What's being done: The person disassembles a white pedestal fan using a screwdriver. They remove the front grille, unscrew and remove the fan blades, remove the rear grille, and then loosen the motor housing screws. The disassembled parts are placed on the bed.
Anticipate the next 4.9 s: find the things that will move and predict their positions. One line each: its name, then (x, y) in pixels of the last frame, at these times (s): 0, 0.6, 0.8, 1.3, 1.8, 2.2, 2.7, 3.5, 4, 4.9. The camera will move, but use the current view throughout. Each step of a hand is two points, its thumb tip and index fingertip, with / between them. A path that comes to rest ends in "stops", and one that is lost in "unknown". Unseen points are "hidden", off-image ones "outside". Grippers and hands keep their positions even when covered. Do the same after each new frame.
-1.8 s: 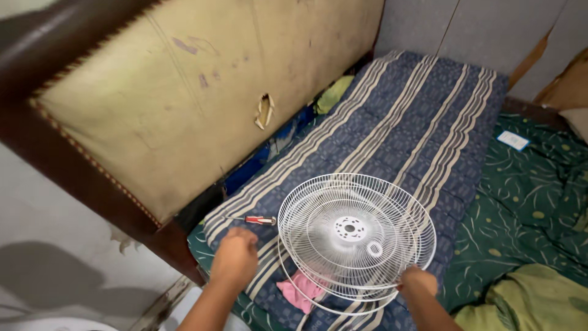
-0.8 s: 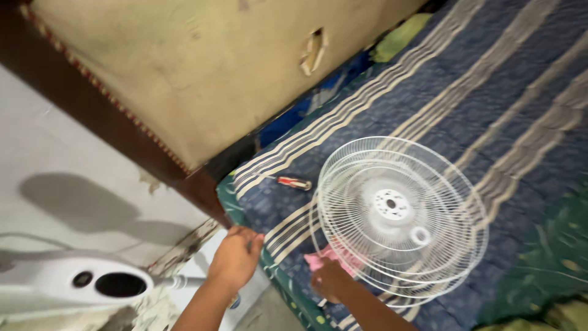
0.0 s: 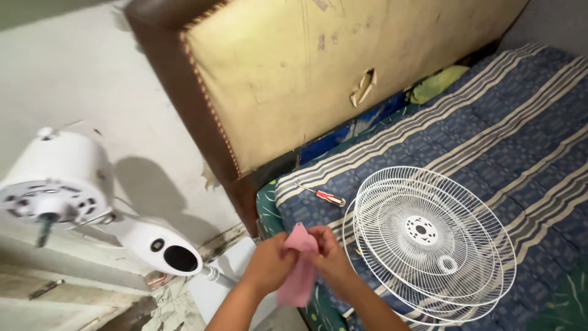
pink cloth: (299, 265) outside outside outside (12, 132) outside (8, 118) (52, 126) (93, 142) (275, 191)
left hand: (290, 252)/(290, 249) outside outside outside (26, 154)/(32, 135) (12, 139)/(28, 120) (19, 133)/(43, 126) (15, 131)/(39, 124) (13, 133)/(40, 127) (43, 99)/(45, 88)
right hand: (307, 255)/(307, 235) outside (83, 316)/(58, 325) outside/(4, 111) (50, 140)/(57, 133) outside (24, 131)/(47, 133) (52, 117)/(51, 125) (78, 138)/(73, 145) (255, 177)/(264, 179)

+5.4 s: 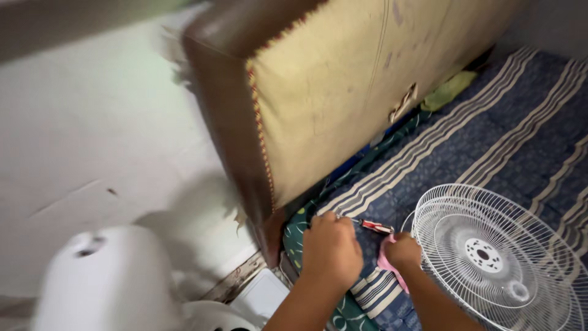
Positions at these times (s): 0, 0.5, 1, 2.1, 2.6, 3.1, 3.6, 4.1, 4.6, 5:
pink cloth: (388, 256) (403, 265) stops
screwdriver with stars-and-stripes handle: (373, 225) (363, 230) (351, 226) outside outside outside outside outside outside outside
left hand: (352, 238)/(349, 234) (310, 200)/(310, 201) (325, 242)/(311, 220) outside outside outside outside outside outside outside
right hand: (390, 238)/(392, 237) (371, 239)/(368, 221) (349, 229)/(348, 222) outside outside outside outside outside outside outside

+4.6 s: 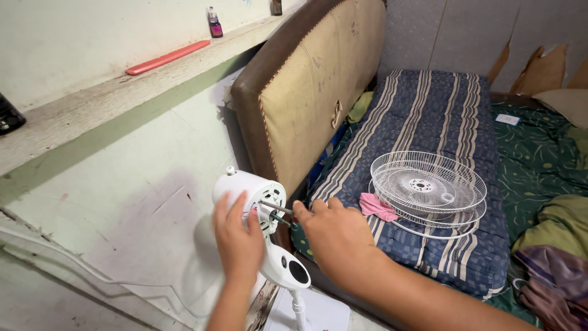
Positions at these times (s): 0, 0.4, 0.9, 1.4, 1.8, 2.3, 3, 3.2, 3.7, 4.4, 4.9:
screwdriver with stars-and-stripes handle: (288, 211) (281, 213) (308, 217) (314, 212) (314, 216) (313, 219) (313, 218) (311, 220) (314, 221) (311, 218) (309, 226)
left hand: (247, 210)/(238, 195) (288, 212)/(300, 220) (292, 212)/(302, 215) (300, 204)/(305, 208) (302, 204)/(305, 205) (301, 204)/(304, 208) (299, 204)/(303, 197) (297, 202)/(301, 195) (300, 203)/(299, 199) (299, 201)/(298, 196) (294, 206)/(294, 200)
right hand: (321, 238)/(301, 202) (321, 244)/(299, 208) (320, 240)/(328, 213) (323, 235)/(317, 224) (323, 234)/(324, 219) (323, 241)/(333, 206) (327, 238)/(331, 208) (331, 229)/(330, 220) (326, 243)/(326, 220) (327, 248)/(327, 232) (335, 224)/(322, 238)

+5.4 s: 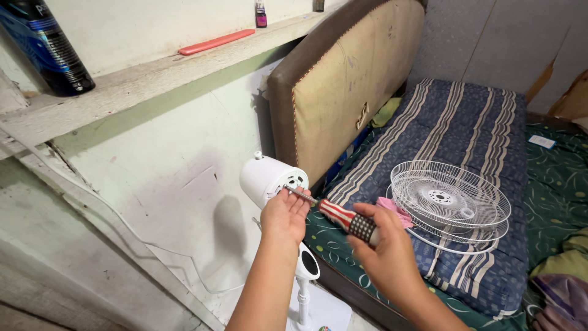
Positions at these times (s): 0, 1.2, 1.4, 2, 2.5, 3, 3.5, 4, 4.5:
screwdriver with stars-and-stripes handle: (335, 213) (374, 197) (374, 198) (343, 211) (335, 214) (343, 216) (365, 217) (515, 205) (543, 241)
left hand: (283, 193)/(289, 189) (289, 186)/(293, 184) (286, 190)/(294, 183) (277, 194)/(284, 191) (277, 194)/(284, 191) (278, 192)/(286, 189) (306, 187)/(308, 185) (420, 197)/(419, 196) (482, 256)/(480, 255)
right hand: (352, 239)/(358, 209) (385, 220)/(402, 205) (384, 216)/(397, 202) (354, 225)/(369, 214) (348, 230)/(364, 220) (356, 229)/(374, 222) (381, 231)/(400, 226) (532, 215)/(548, 217) (557, 250)/(571, 251)

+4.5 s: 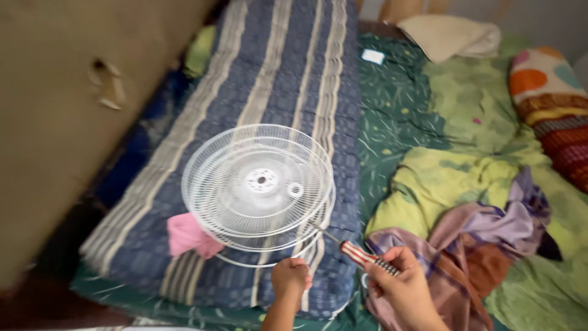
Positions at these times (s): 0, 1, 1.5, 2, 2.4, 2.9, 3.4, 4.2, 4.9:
screwdriver with stars-and-stripes handle: (356, 255) (315, 264) outside hidden hidden hidden hidden hidden hidden
left hand: (306, 266)/(306, 262) (262, 262)/(282, 259) outside unknown
right hand: (371, 267)/(385, 261) (333, 273)/(344, 263) outside unknown

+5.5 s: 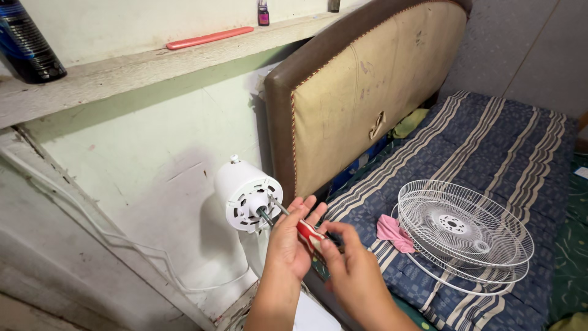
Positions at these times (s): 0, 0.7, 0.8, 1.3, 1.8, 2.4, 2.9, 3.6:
left hand: (303, 207)/(300, 198) (292, 216)/(273, 199) (288, 217)/(274, 198) (251, 217)/(277, 196) (240, 223)/(276, 197) (240, 223)/(275, 197) (245, 223)/(276, 197) (251, 218)/(277, 197)
right hand: (326, 253)/(330, 240) (323, 254)/(332, 222) (327, 247)/(331, 240) (329, 261)/(334, 242) (328, 239)/(320, 248) (322, 240)/(322, 237) (323, 259)/(319, 230) (320, 254)/(322, 230)

